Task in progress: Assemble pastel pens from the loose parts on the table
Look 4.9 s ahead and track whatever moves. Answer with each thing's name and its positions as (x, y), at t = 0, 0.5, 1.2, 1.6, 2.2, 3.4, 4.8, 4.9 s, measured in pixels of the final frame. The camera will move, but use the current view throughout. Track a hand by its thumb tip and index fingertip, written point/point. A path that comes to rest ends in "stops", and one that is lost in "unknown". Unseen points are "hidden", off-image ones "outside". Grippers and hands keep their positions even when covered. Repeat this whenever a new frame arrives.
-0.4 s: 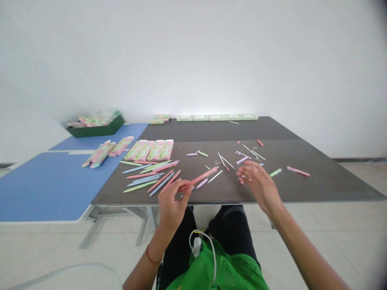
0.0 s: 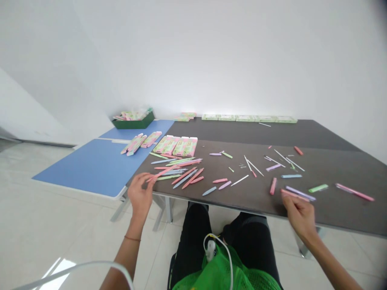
pink pen: (161, 173) (156, 164) stops
left hand: (154, 177)/(154, 176) (148, 165)/(148, 165) (149, 167)/(148, 163) (245, 209)/(236, 219) (257, 195)/(244, 204) (259, 203)/(247, 211) stops

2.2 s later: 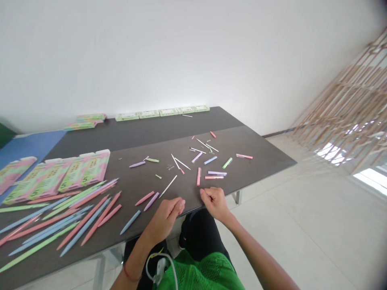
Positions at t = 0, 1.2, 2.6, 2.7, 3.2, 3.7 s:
left hand: (184, 200)/(177, 215) (188, 207)/(180, 221) stops
right hand: (200, 191)/(212, 203) (202, 191)/(212, 204) (215, 176)/(218, 177) (216, 175)/(216, 175) (209, 180)/(212, 180) (209, 184)/(223, 193)

